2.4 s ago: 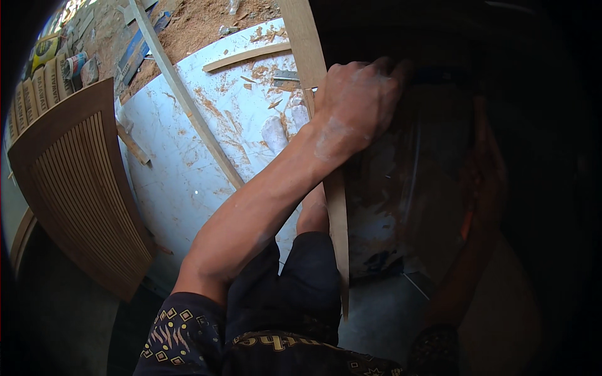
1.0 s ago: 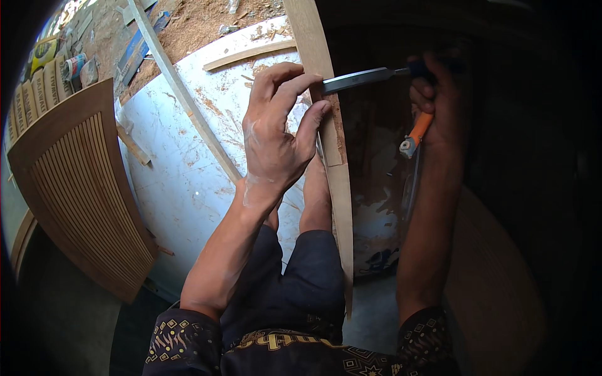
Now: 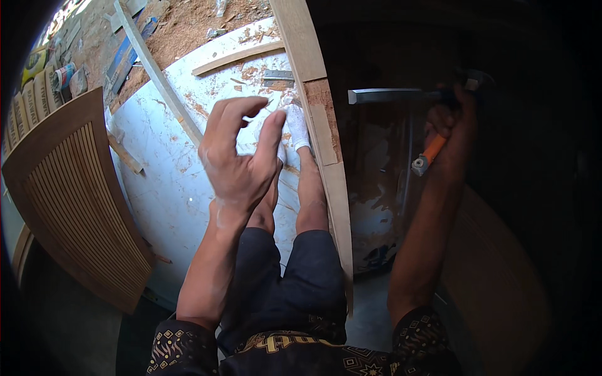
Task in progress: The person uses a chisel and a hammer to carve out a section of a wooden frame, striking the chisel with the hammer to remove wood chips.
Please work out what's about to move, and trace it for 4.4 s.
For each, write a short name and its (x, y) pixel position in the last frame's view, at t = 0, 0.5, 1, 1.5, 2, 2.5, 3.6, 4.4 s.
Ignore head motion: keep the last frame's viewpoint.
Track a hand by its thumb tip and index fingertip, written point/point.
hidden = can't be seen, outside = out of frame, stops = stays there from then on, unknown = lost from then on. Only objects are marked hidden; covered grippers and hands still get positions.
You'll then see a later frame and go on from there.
chisel with blue handle: (414, 95) (419, 106) (405, 97) (408, 91) (401, 89) (397, 84) (395, 81) (396, 79)
claw hammer with orange handle: (450, 125) (453, 139) (442, 123) (460, 140) (496, 164) (490, 155) (487, 147) (491, 141)
left hand: (278, 113)/(267, 101) (280, 124)/(268, 130) (409, 106)/(408, 88) (402, 103)/(418, 75) (399, 99)/(407, 76) (389, 95)/(406, 67) (390, 86)/(397, 66) (395, 84)/(391, 75)
right hand: (460, 85)/(444, 91) (462, 102)/(453, 103) (448, 81)/(436, 86) (481, 98)/(459, 88) (501, 157)/(497, 133) (497, 142)/(490, 123) (494, 136)/(485, 115) (499, 123)/(486, 104)

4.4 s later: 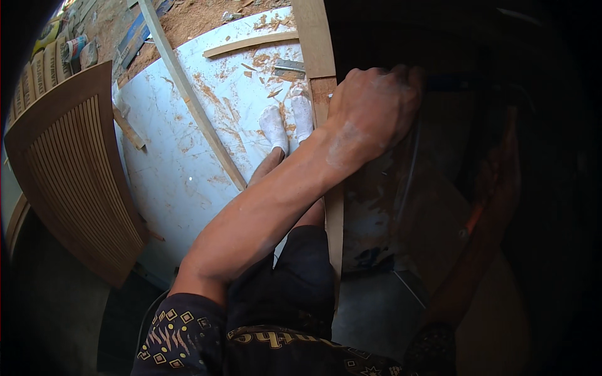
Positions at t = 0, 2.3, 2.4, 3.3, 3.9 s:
chisel with blue handle: (406, 86) (402, 106) stops
claw hammer with orange handle: (497, 164) (459, 140) (458, 139) (487, 185) (480, 176)
left hand: (405, 92)/(402, 82) (411, 122)/(427, 93) (413, 122)/(426, 93) (389, 116)/(425, 86) (392, 114)/(424, 85)
right hand: (507, 148)/(497, 125) (472, 97)/(453, 95) (473, 98)/(453, 96) (493, 171)/(495, 147) (494, 161)/(495, 139)

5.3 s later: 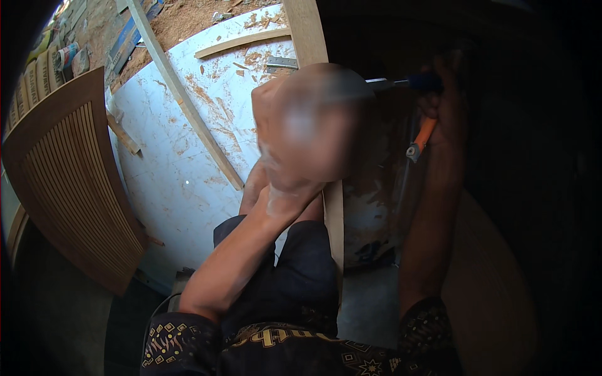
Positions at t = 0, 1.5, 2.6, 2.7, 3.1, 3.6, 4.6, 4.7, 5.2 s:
chisel with blue handle: (388, 85) (397, 103) (409, 101) (408, 100) (403, 97) (402, 95) (399, 91) (398, 92) (380, 87)
claw hammer with orange handle: (436, 105) (453, 118) (493, 181) (494, 178) (488, 169) (487, 169) (476, 159) (470, 158) (424, 108)
left hand: (343, 107)/(319, 78) (420, 111)/(415, 93) (419, 110)/(419, 88) (418, 109)/(418, 88) (405, 104)/(415, 87) (406, 102)/(410, 89) (404, 95)/(402, 86) (402, 98)/(400, 87) (322, 121)/(331, 98)
right hand: (437, 56)/(429, 64) (461, 78)/(447, 85) (500, 166)/(498, 141) (502, 162)/(499, 139) (492, 154)/(487, 132) (487, 150)/(484, 130) (480, 145)/(471, 129) (475, 126)/(465, 120) (425, 63)/(414, 66)

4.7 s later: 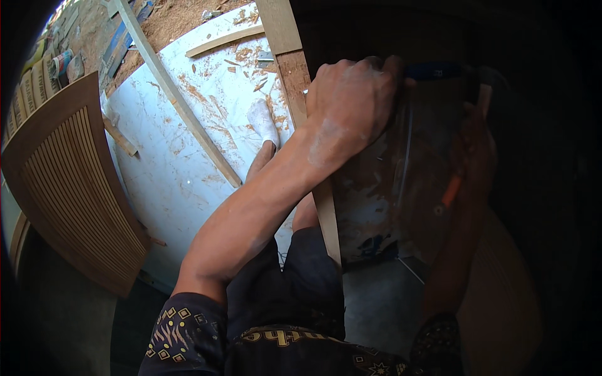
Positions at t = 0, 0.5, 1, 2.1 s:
chisel with blue handle: (388, 76) (370, 73) (386, 84) (388, 88)
claw hammer with orange handle: (470, 146) (418, 92) (434, 106) (467, 140)
left hand: (392, 81)/(390, 71) (306, 109)/(312, 83) (262, 146)/(246, 119) (395, 101)/(413, 72)
right hand: (475, 111)/(463, 105) (416, 44)/(404, 49) (441, 60)/(433, 63) (497, 104)/(473, 93)

